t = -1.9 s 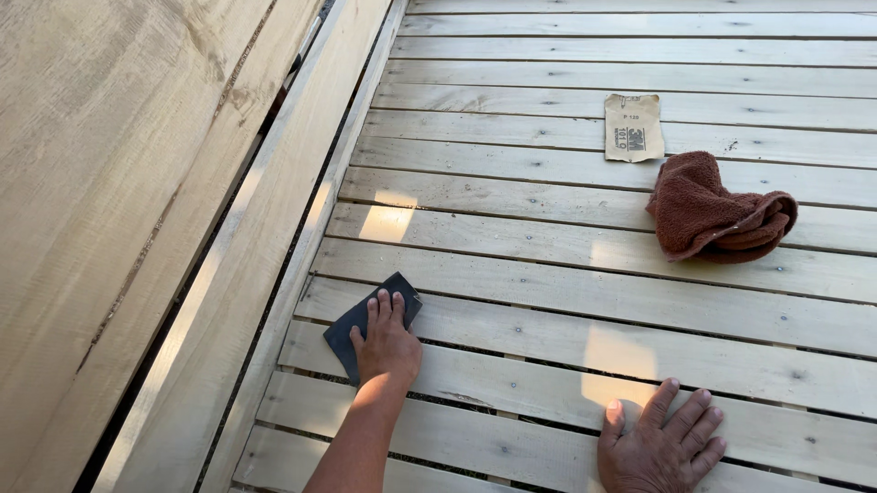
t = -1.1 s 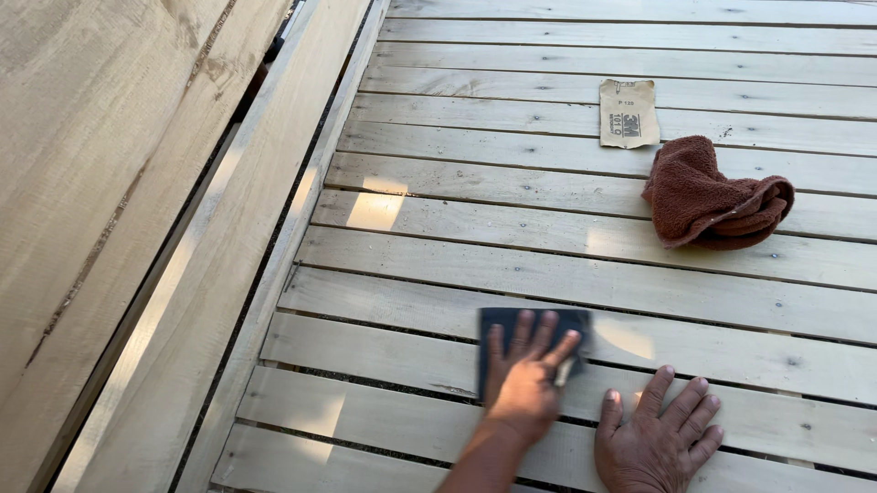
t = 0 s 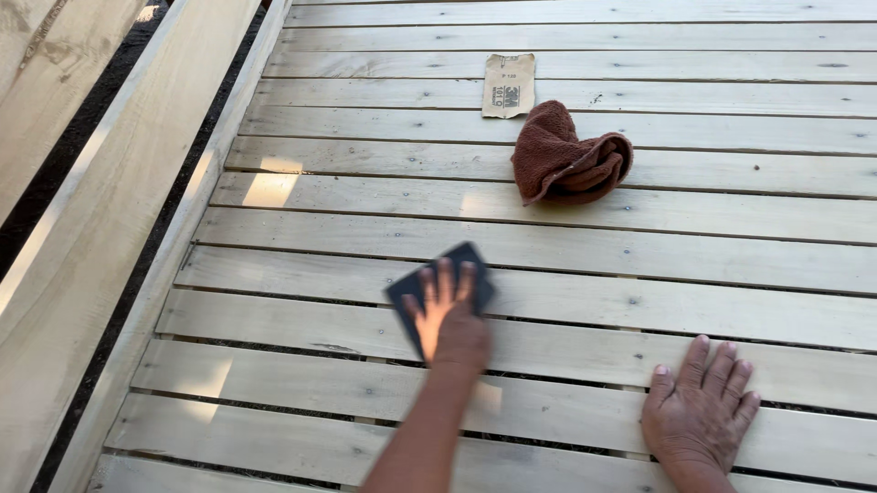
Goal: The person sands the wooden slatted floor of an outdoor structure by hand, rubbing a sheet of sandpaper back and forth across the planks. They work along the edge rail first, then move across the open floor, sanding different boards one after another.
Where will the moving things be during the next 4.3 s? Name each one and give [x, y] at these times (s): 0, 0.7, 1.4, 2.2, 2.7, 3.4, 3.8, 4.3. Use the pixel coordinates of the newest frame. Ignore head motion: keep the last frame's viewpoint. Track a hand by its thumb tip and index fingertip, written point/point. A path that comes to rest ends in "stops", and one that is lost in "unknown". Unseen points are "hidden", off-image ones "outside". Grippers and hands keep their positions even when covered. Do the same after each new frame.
dark gray sandpaper sheet: [441, 299] [655, 323] [718, 333] [561, 317] [648, 366] [510, 347] [636, 357] [588, 353]
left hand: [482, 317]/[469, 270] [683, 348]/[685, 289] [749, 358]/[752, 310] [575, 343]/[595, 289] [651, 402]/[680, 377] [517, 388]/[522, 391] [639, 401]/[644, 406] [585, 392]/[596, 398]
right hand: [660, 368]/[706, 340] [728, 387]/[789, 362] [725, 396]/[787, 362] [736, 393]/[786, 365] [736, 390]/[792, 362] stops

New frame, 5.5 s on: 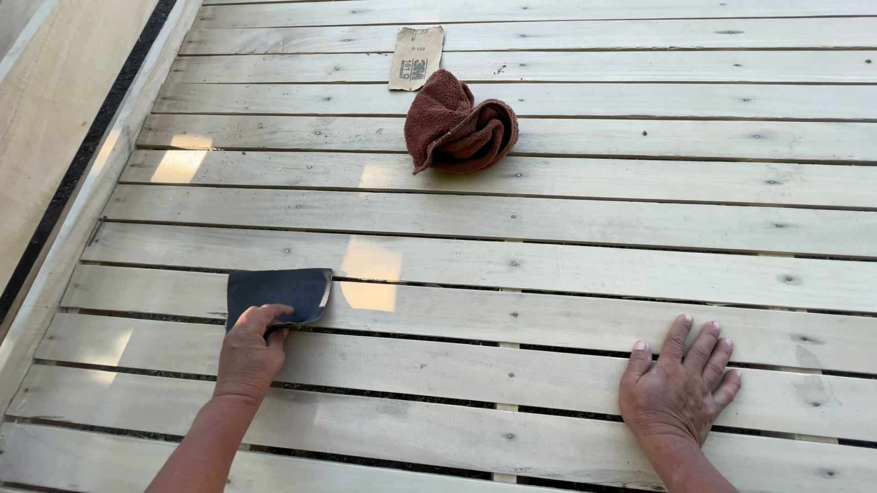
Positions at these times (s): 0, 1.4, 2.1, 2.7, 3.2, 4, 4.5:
dark gray sandpaper sheet: [278, 299] [422, 290] [447, 295] [450, 328] [433, 326] [401, 278] [354, 303]
left hand: [289, 329]/[296, 308] [465, 294]/[451, 251] [488, 302]/[480, 258] [482, 340]/[485, 292] [464, 337]/[465, 291] [442, 279]/[432, 241] [402, 288]/[380, 256]
right hand: [641, 346]/[691, 318] [625, 352]/[676, 326] [624, 352]/[676, 326] [626, 351]/[678, 325] [627, 351]/[678, 325] [625, 354]/[676, 328] [620, 349]/[672, 322]

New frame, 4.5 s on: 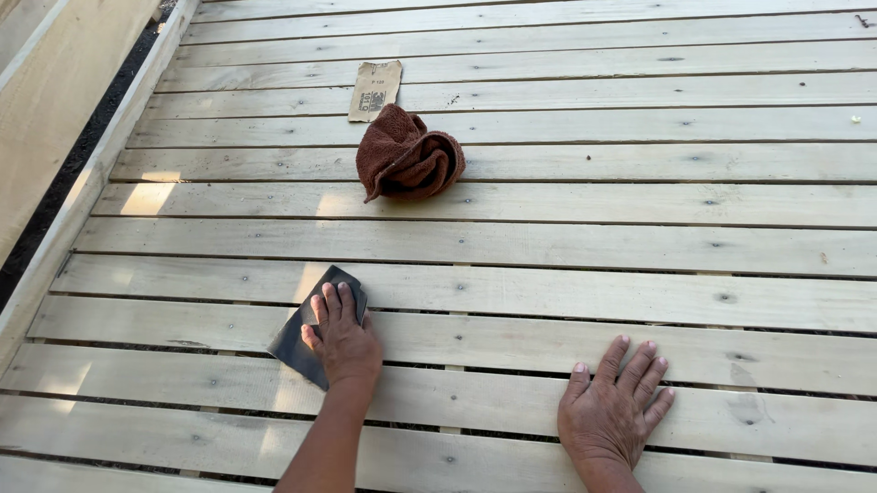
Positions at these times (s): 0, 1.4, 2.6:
dark gray sandpaper sheet: [319, 326] [646, 316] [603, 326]
left hand: [368, 310]/[346, 280] [693, 332]/[688, 287] [638, 354]/[640, 311]
right hand: [581, 367]/[629, 339] [672, 374]/[739, 340] [696, 366]/[734, 335]

